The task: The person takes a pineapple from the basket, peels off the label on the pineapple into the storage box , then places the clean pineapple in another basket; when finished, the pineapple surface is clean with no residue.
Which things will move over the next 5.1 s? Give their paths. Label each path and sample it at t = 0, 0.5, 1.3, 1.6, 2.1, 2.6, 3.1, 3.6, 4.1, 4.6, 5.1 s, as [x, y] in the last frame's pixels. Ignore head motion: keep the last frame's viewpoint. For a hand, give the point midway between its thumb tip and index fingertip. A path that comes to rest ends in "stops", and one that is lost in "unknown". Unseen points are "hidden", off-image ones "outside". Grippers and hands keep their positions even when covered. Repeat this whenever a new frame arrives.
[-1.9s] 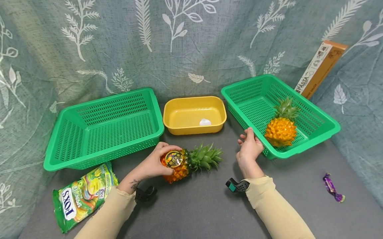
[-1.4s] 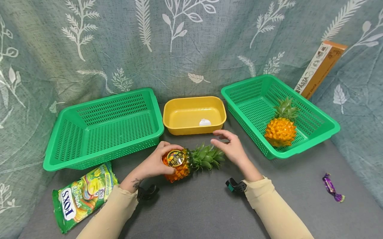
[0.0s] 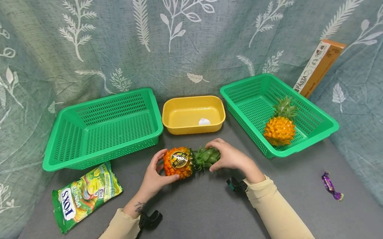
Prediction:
orange pineapple with green crown: [187, 164] [194, 155] [200, 146] [200, 146] [200, 147] [197, 150] [197, 150] [197, 150] [197, 150] [225, 142] [197, 145]
round black and gold sticker label with white back: [179, 159] [186, 149] [192, 140] [193, 140] [192, 140] [192, 140] [192, 140] [192, 141] [190, 140] [177, 142] [174, 101]
left hand: [167, 161] [173, 151] [179, 141] stops
right hand: [200, 158] [206, 149] [212, 141] [212, 141] [211, 133] [192, 130] [190, 136] [188, 134] [187, 135] [177, 142] [175, 106]

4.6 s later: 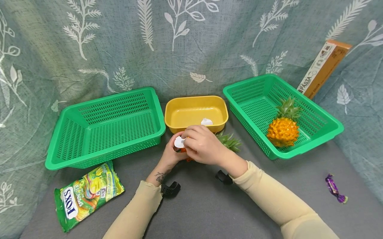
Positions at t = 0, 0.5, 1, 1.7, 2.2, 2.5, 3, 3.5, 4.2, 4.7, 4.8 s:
orange pineapple with green crown: [227, 142] [200, 145] [200, 145] [200, 146] [194, 144] [191, 146] [188, 146] [189, 155] [195, 171] [200, 170] [200, 171]
round black and gold sticker label with white back: [180, 142] [178, 100] [181, 99] [184, 124] stops
left hand: [181, 142] [182, 141] [182, 141] [181, 141] [181, 142] [182, 142] [181, 142] [174, 141] [153, 141] [129, 141] [128, 141]
right hand: [180, 142] [179, 106] [178, 104] [179, 114] [187, 139] [184, 146] [179, 148] [181, 154] [187, 172] [194, 171] [195, 172]

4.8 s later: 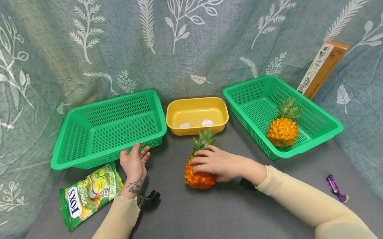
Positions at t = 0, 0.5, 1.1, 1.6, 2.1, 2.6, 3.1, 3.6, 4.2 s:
orange pineapple with green crown: [201, 171] [205, 169] [210, 167] [209, 166] [208, 168] [221, 114] [257, 82] [261, 97] [256, 107]
right hand: [196, 172] [195, 174] [200, 156] [199, 165] [199, 168] [213, 115] [245, 77] [248, 92] [251, 82]

